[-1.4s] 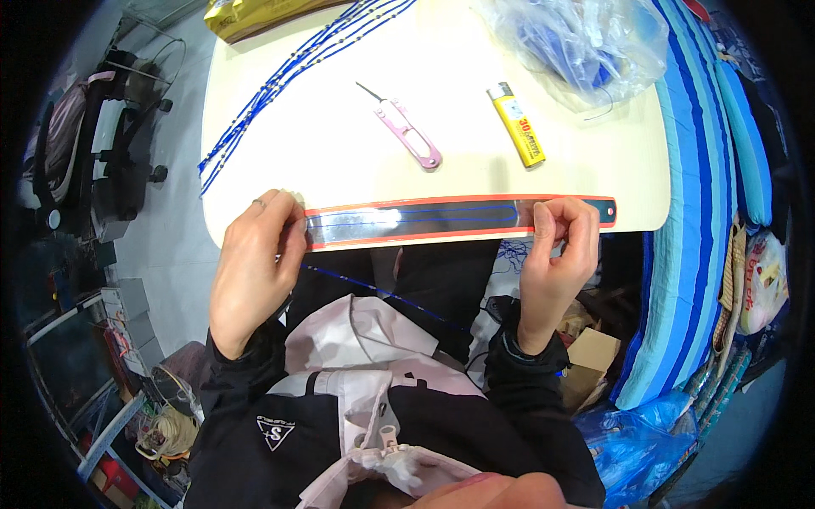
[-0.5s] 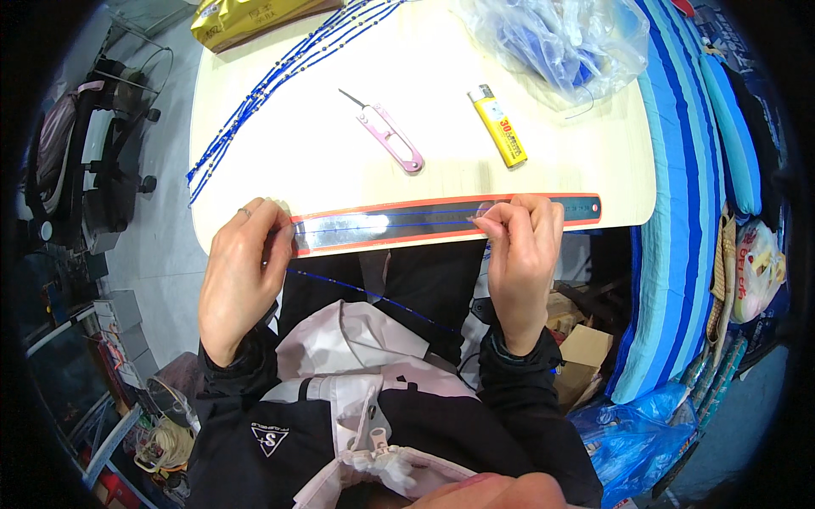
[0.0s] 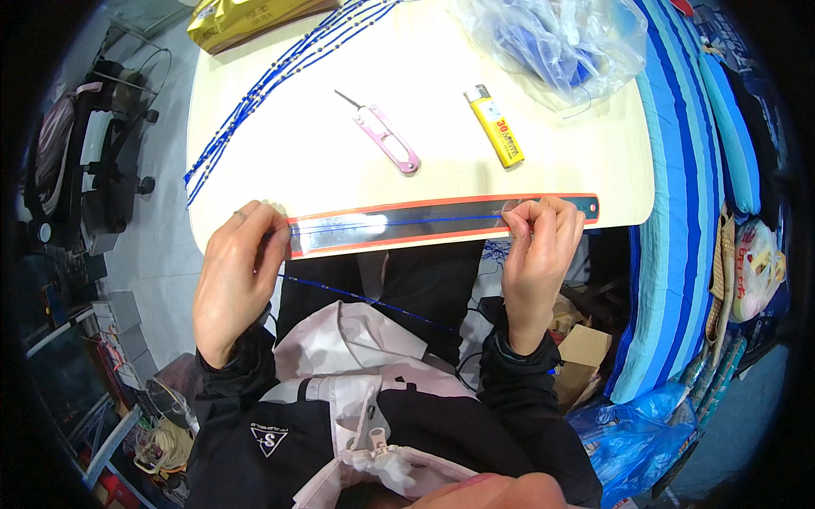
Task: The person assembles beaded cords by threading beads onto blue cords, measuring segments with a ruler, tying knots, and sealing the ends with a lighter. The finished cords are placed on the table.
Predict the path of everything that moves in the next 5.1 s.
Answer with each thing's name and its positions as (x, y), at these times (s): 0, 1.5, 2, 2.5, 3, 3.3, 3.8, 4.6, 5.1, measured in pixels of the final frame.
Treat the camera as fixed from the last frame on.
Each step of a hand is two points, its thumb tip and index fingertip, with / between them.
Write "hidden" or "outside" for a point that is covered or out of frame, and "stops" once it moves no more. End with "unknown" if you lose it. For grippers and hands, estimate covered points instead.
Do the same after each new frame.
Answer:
blue beaded cord: (312, 284) (324, 276) (326, 326) (333, 359) (317, 358) (324, 320) (311, 323) (321, 312) (314, 314)
left hand: (279, 233)/(274, 236) (306, 277)/(305, 274) (307, 332)/(312, 324) (309, 366)/(311, 363) (323, 342)/(330, 337) (324, 323)/(335, 319) (304, 330)/(311, 331) (308, 324)/(318, 314) (305, 324)/(314, 322)
right hand: (509, 213)/(520, 216) (336, 285)/(331, 265) (343, 322)/(339, 326) (353, 351)/(352, 355) (331, 393)/(327, 390) (340, 313)/(336, 303) (342, 338)/(339, 328) (361, 318)/(358, 316) (343, 327)/(348, 322)

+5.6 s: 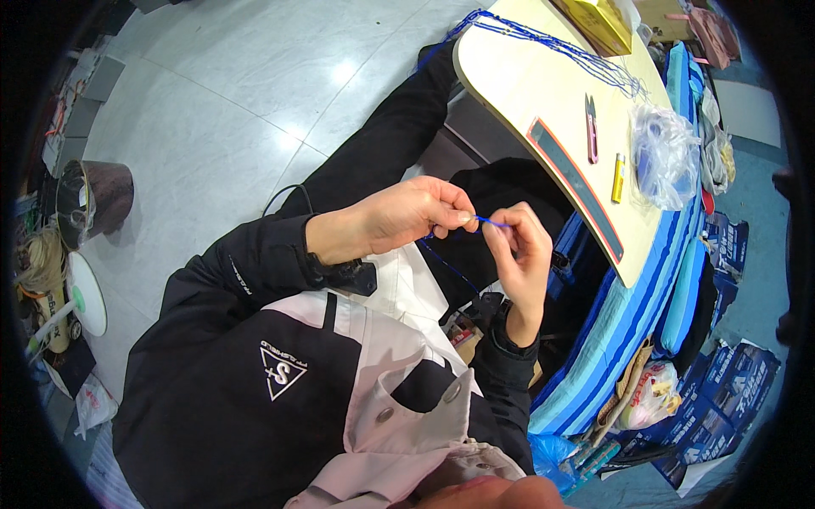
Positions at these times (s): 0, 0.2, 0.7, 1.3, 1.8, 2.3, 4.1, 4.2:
blue beaded cord: (479, 219) (483, 223) (484, 231) (488, 234) (493, 227) (494, 230) (504, 249) (504, 248)
left hand: (469, 218)/(474, 225) (471, 218)/(478, 224) (475, 228)/(481, 234) (479, 228)/(474, 236) (485, 229)/(480, 238) (487, 227)/(484, 239) (485, 253)/(494, 258) (486, 250)/(493, 257)
right hand: (485, 231)/(490, 227) (499, 245)/(488, 241) (481, 236)/(489, 231) (541, 220)/(524, 214) (554, 193)/(530, 188) (562, 189)/(534, 182) (639, 285)/(623, 265) (638, 287)/(624, 268)

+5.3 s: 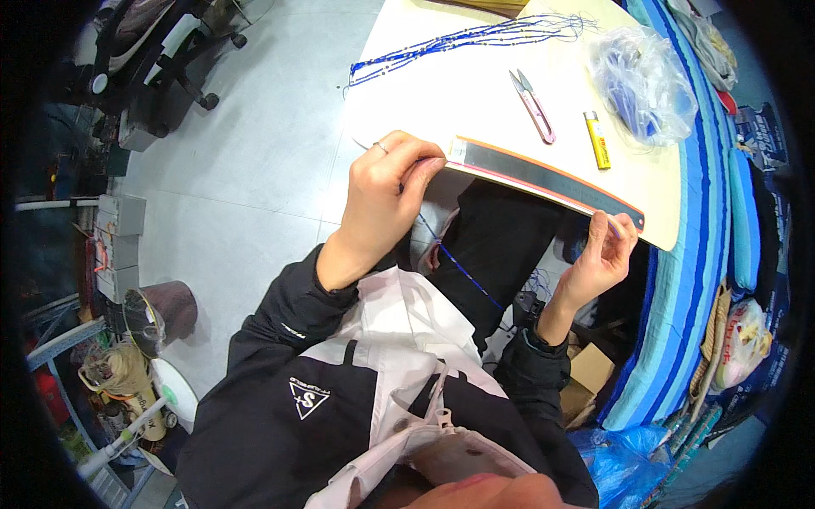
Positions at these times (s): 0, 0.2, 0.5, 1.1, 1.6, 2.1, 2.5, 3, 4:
blue beaded cord: (427, 225) (433, 224) (433, 218) (437, 204) (433, 206) (431, 209) (430, 202) (423, 230) (407, 286)
left hand: (435, 163)/(438, 157) (434, 151)/(434, 148) (435, 152)/(435, 150) (429, 153)/(429, 150) (430, 152)/(428, 150) (433, 152)/(429, 149) (401, 170)/(410, 163) (379, 211)/(395, 205) (384, 262)/(381, 255)
right hand: (600, 214)/(603, 214) (587, 202)/(595, 207) (586, 200)/(593, 206) (609, 216)/(612, 221) (565, 225)/(587, 202) (570, 235)/(577, 223) (454, 235)/(442, 239) (524, 242)/(500, 254) (448, 246)/(412, 243)

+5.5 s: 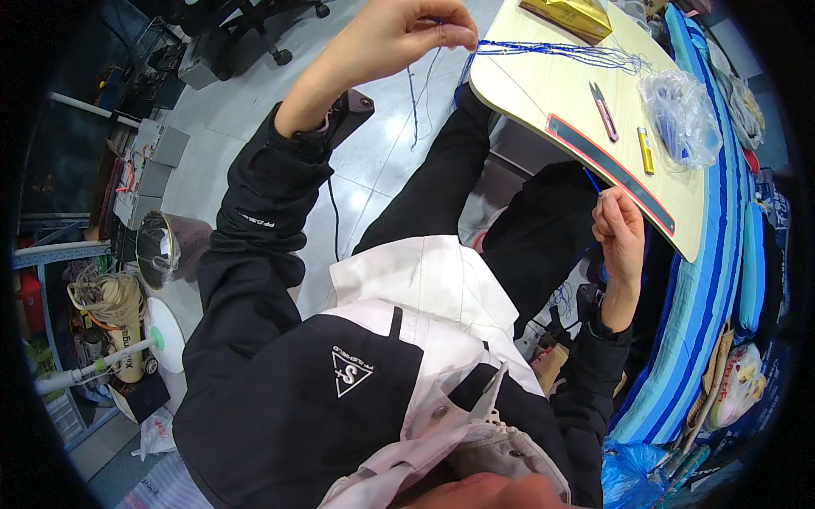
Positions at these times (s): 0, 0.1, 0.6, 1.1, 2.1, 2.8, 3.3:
blue beaded cord: (548, 127) (554, 136) (551, 144) (530, 137) (502, 178) (477, 214) (504, 188)
left hand: (468, 42)/(467, 44) (470, 46)/(469, 44) outside outside (367, 117)/(370, 119) (445, 150)/(455, 147) (391, 103)/(393, 98)
right hand: (608, 195)/(599, 201) (613, 201)/(604, 207) (617, 255)/(612, 264) (638, 289)/(633, 294) (732, 275)/(723, 279) (542, 218)/(552, 210) (665, 249)/(664, 257)

